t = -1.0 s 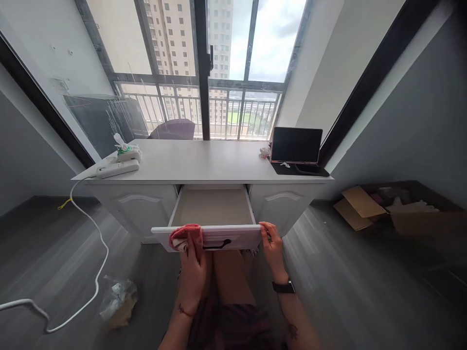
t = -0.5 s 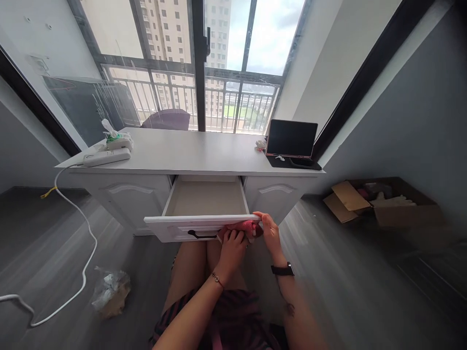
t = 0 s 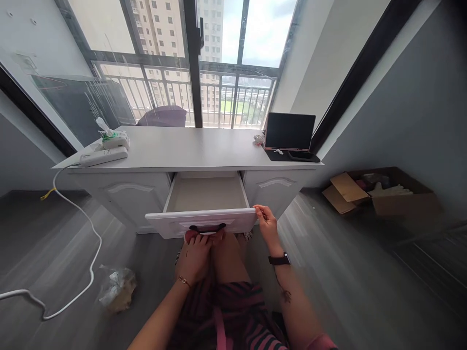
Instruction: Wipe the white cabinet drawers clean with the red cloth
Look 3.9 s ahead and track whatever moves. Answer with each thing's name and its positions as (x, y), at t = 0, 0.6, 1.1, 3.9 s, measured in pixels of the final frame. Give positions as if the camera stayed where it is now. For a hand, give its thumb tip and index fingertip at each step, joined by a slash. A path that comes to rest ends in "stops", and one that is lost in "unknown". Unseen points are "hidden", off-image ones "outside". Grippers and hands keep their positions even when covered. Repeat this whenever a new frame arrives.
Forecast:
red cloth: (203, 234) (189, 227) (230, 222) (175, 293)
white drawer with black handle: (205, 223) (206, 222) (203, 223) (207, 184)
left hand: (206, 245)/(211, 241) (187, 236)/(195, 229) (233, 233)/(239, 230) (175, 300)/(172, 300)
right hand: (258, 208)/(253, 208) (258, 209)/(253, 209) (257, 208)/(253, 208) (229, 244)/(223, 244)

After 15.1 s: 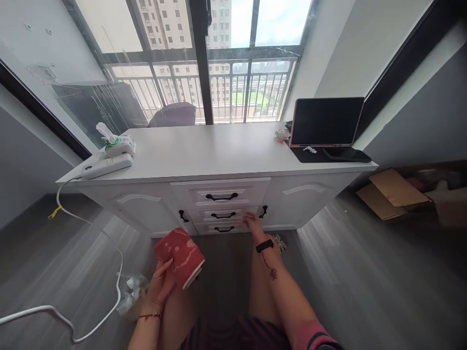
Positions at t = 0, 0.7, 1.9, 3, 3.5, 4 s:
red cloth: (180, 256) (185, 258) (188, 254) (180, 267) (171, 269) (173, 260)
left hand: (173, 262)/(169, 243) (180, 259)/(176, 243) (183, 255)/(180, 240) (172, 270)/(165, 254) (164, 274)/(157, 257) (164, 260)/(162, 244)
right hand: (251, 215)/(249, 215) (293, 257)/(290, 247) (273, 254)/(268, 247) (234, 247)/(231, 244) (239, 244)/(236, 241) (245, 230)/(242, 233)

